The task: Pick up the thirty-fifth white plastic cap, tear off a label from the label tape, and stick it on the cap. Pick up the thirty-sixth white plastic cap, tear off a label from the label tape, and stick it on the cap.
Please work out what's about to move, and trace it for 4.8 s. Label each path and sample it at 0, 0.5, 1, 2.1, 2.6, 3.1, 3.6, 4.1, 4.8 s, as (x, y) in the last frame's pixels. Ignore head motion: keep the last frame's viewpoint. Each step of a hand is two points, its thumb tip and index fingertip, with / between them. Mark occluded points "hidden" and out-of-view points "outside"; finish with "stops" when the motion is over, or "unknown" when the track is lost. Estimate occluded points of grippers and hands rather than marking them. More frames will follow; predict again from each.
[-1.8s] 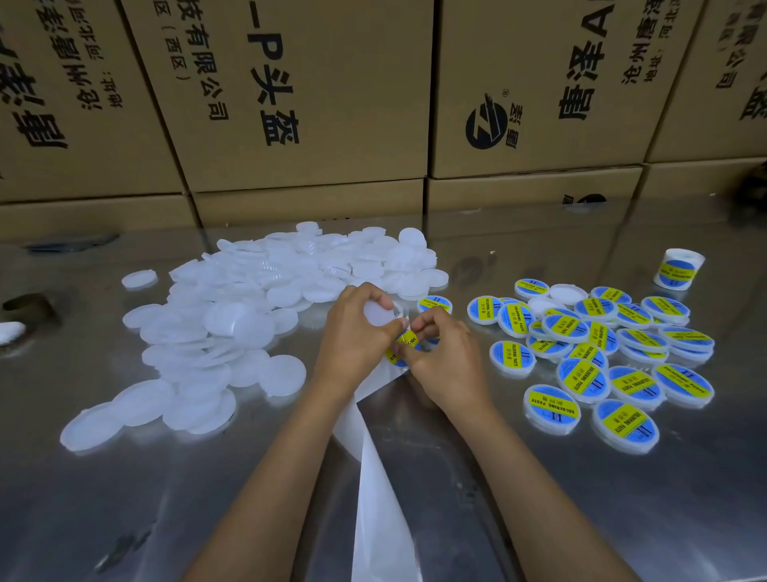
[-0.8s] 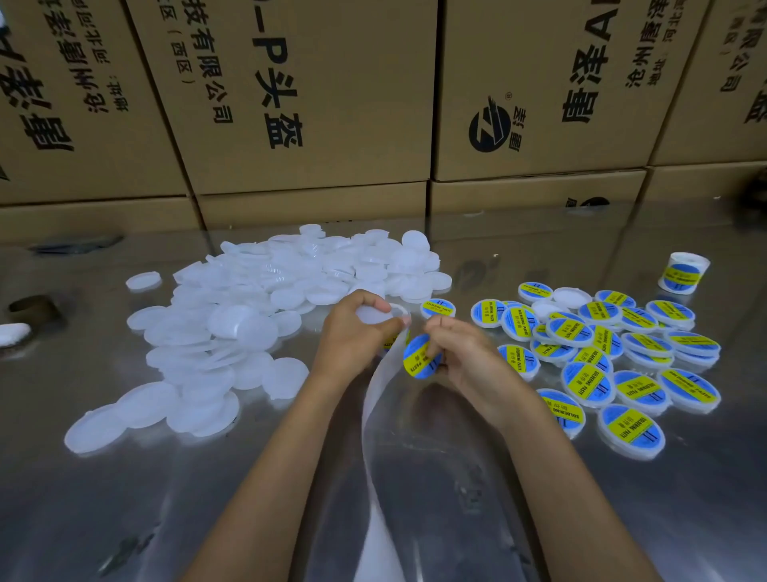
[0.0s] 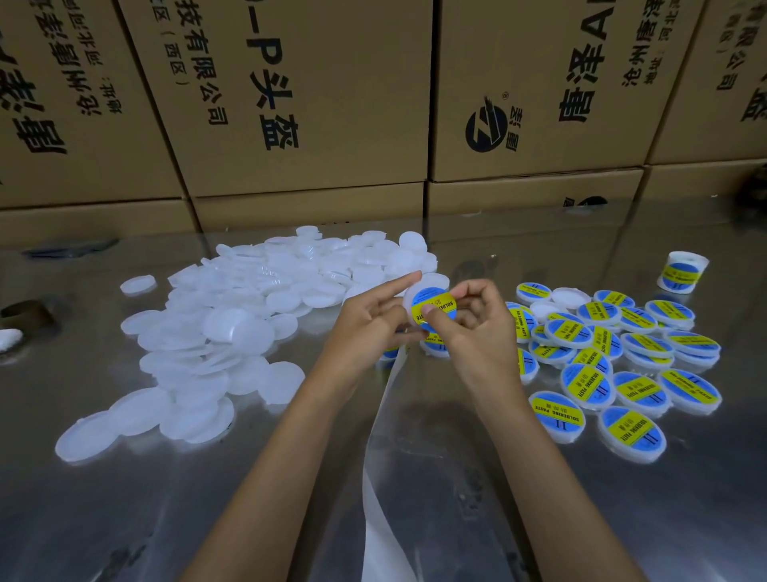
white plastic cap: (424, 295) (429, 299) (414, 308) (423, 305) (424, 315) (404, 325) (452, 299) hidden hidden
round blue and yellow label: (433, 307) (432, 308) (414, 308) (423, 305) (424, 315) (404, 325) (452, 299) hidden hidden
left hand: (407, 312)/(421, 276) (412, 313)/(425, 278) (395, 309)/(409, 284) (409, 288)/(387, 305) (429, 326)/(428, 285) (402, 291)/(399, 306) (386, 301)/(392, 277) (286, 341)/(291, 345) (346, 291)/(358, 286)
right hand: (425, 309)/(451, 298) (425, 309)/(448, 301) (418, 305)/(454, 282) (413, 306)/(423, 327) (449, 296)/(446, 347) (410, 307)/(430, 350) (466, 302)/(440, 335) (496, 328)/(481, 324) (426, 305)/(424, 304)

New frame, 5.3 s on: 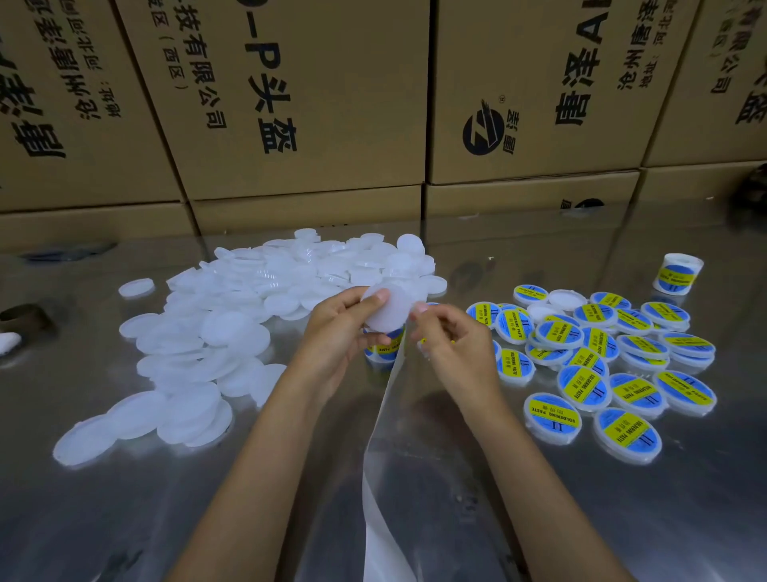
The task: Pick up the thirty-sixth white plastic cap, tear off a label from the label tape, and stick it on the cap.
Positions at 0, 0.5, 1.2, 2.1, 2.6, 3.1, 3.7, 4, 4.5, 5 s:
white plastic cap: (387, 307) (372, 313) (380, 312) (382, 318) (395, 299) (421, 304) (422, 307) (421, 309) (402, 305) (422, 319)
round blue and yellow label: hidden (395, 342) (395, 352) (382, 376) (407, 320) (424, 306) (422, 308) (421, 309) (402, 305) (422, 319)
left hand: (383, 293)/(393, 297) (368, 297)/(374, 300) (381, 294)/(385, 305) (382, 303)/(384, 313) (382, 298)/(386, 272) (400, 308)/(418, 282) (409, 312)/(419, 281) (408, 315)/(422, 282) (405, 310)/(398, 282) (417, 300)/(401, 305)
right hand: (421, 308)/(412, 318) (400, 344)/(402, 321) (389, 346)/(407, 342) (383, 390)/(393, 376) (415, 330)/(418, 323) (427, 305)/(440, 308) (425, 309)/(438, 312) (421, 308)/(436, 315) (431, 298)/(432, 309) (442, 296)/(443, 348)

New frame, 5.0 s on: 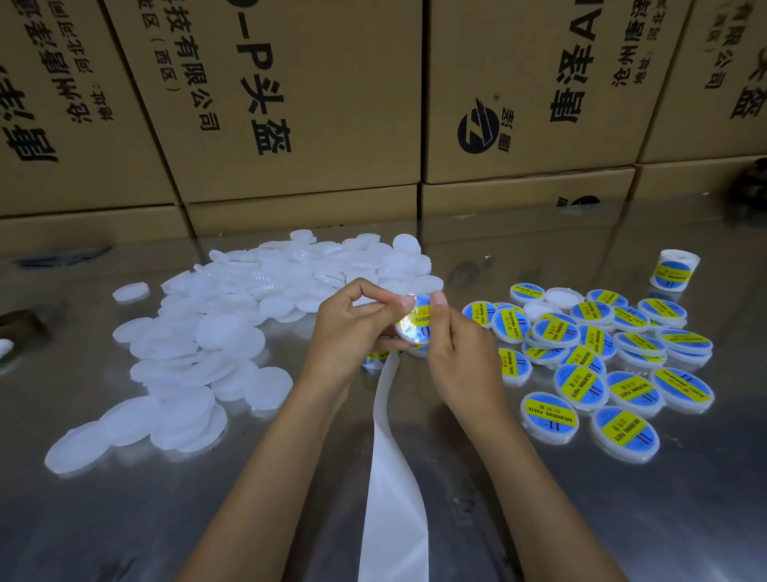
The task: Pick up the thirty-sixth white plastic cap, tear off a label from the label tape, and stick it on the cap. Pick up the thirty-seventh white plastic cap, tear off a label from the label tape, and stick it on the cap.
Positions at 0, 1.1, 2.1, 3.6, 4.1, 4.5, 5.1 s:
white plastic cap: (417, 319) (412, 313) (397, 328) (408, 310) (440, 322) (465, 332) (502, 347)
round blue and yellow label: (417, 319) (412, 313) (397, 328) (408, 310) (440, 322) (465, 332) (502, 347)
left hand: (411, 300)/(396, 306) (419, 325)/(408, 286) (399, 304)/(395, 305) (387, 314)/(402, 278) (345, 311)/(365, 295) (268, 350)/(243, 339) (369, 309)/(346, 259)
right hand: (437, 296)/(438, 349) (435, 292)/(432, 344) (418, 294)/(409, 349) (406, 310)/(410, 353) (480, 324)/(467, 323) (462, 327)/(449, 323) (428, 306)/(414, 323)

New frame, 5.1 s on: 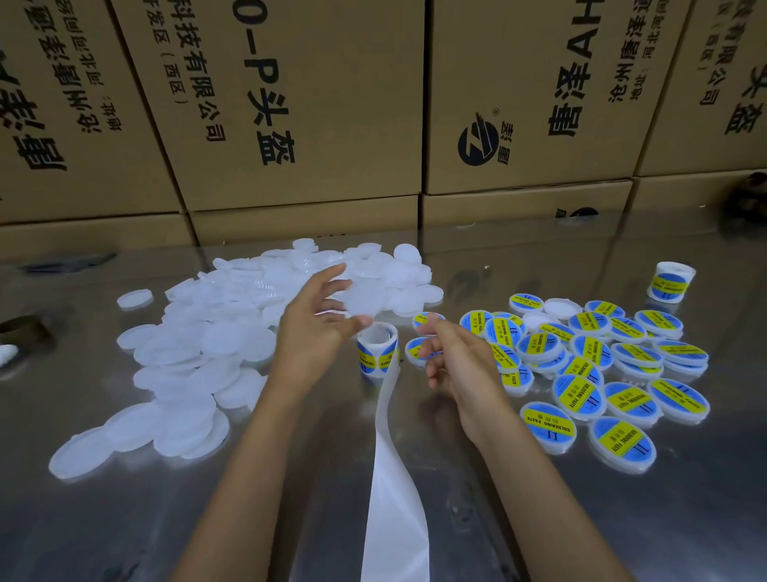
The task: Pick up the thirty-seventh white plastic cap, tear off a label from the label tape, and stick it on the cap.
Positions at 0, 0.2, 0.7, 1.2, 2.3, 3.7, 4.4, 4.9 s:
white plastic cap: (363, 298) (411, 318) (374, 325) (365, 326) (373, 326) (369, 310) (412, 320) (412, 323)
round blue and yellow label: hidden hidden hidden (391, 353) (387, 369) (404, 332) (414, 323) (415, 325)
left hand: (370, 318)/(348, 270) (412, 343)/(405, 282) (364, 318)/(364, 323) (355, 318)/(360, 323) (383, 313)/(370, 323) (362, 318)/(372, 286) (392, 327)/(418, 291) (408, 326)/(423, 293)
right hand: (428, 316)/(415, 332) (417, 314)/(408, 335) (421, 341)/(409, 328) (385, 364)/(392, 333) (384, 371)/(394, 359) (404, 339)/(421, 334) (411, 321)/(434, 322) (409, 325)/(435, 329)

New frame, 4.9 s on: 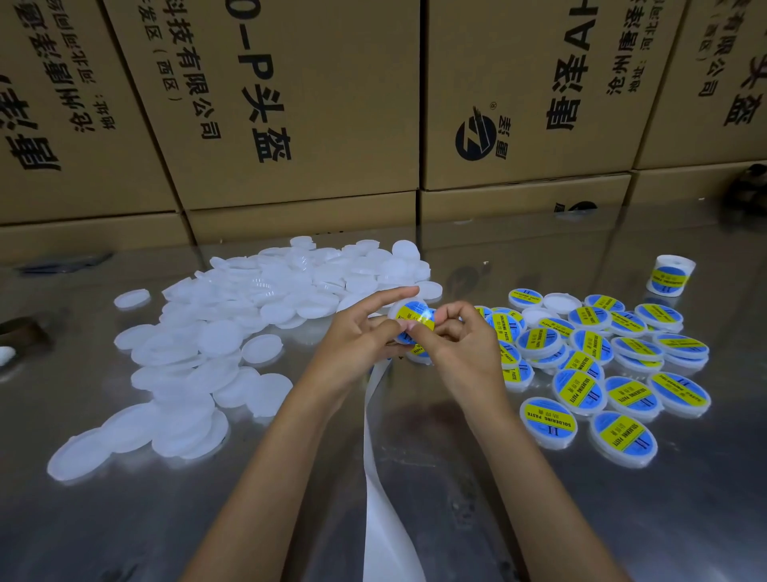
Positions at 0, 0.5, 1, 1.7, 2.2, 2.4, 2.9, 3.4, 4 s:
round blue and yellow label: (413, 322) (405, 306) (419, 326) (407, 314) (416, 329) (401, 318) (413, 315) (414, 326) (399, 327)
left hand: (407, 322)/(422, 289) (391, 310)/(405, 280) (414, 336)/(415, 291) (401, 299)/(388, 305) (424, 341)/(421, 307) (409, 317)/(394, 299) (401, 300)/(407, 287) (416, 333)/(418, 296) (395, 306)/(396, 304)
right hand: (407, 322)/(433, 325) (397, 314)/(429, 327) (441, 303)/(440, 346) (417, 307)/(426, 343) (435, 299)/(427, 334) (412, 308)/(415, 345) (432, 305)/(429, 353) (441, 300)/(424, 353) (392, 324)/(419, 355)

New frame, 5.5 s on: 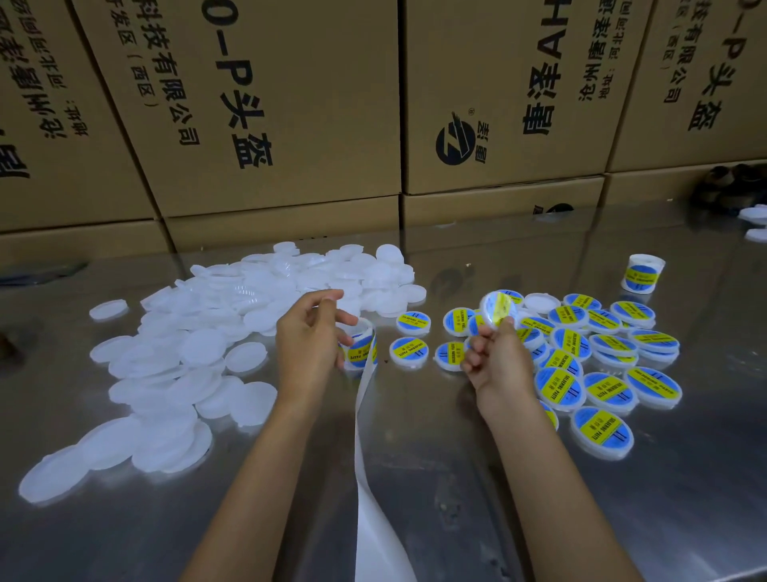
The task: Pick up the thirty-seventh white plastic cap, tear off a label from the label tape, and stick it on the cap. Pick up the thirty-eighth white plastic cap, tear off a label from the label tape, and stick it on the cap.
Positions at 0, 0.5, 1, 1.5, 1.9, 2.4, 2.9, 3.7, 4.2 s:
white plastic cap: (497, 308) (529, 321) stops
white plastic cap: hidden hidden hidden (327, 311) (358, 321) (341, 322) (346, 322) (343, 328) (341, 328)
label tape roll: (357, 344) (357, 344) (357, 344) (357, 344) (357, 344) (351, 353) (351, 357) (344, 357) (343, 357)
round blue and yellow label: (497, 308) (529, 320) stops
round blue and yellow label: hidden hidden hidden hidden hidden (369, 348) (366, 361) (354, 360) (357, 361)
left hand: (324, 303)/(341, 295) (309, 326)/(328, 310) (250, 363)/(255, 373) (306, 307)/(319, 300) (346, 301)/(361, 307) (329, 306)/(342, 295) (347, 326)/(349, 296) (338, 328)/(343, 301) (338, 329)/(343, 304)
right hand: (503, 318)/(480, 331) (475, 317)/(460, 314) (388, 344)/(381, 358) (382, 341)/(385, 320) (375, 327)/(374, 297) (365, 351)/(373, 324) (356, 356)/(374, 347) (354, 360)/(366, 348) (353, 359)/(378, 362)

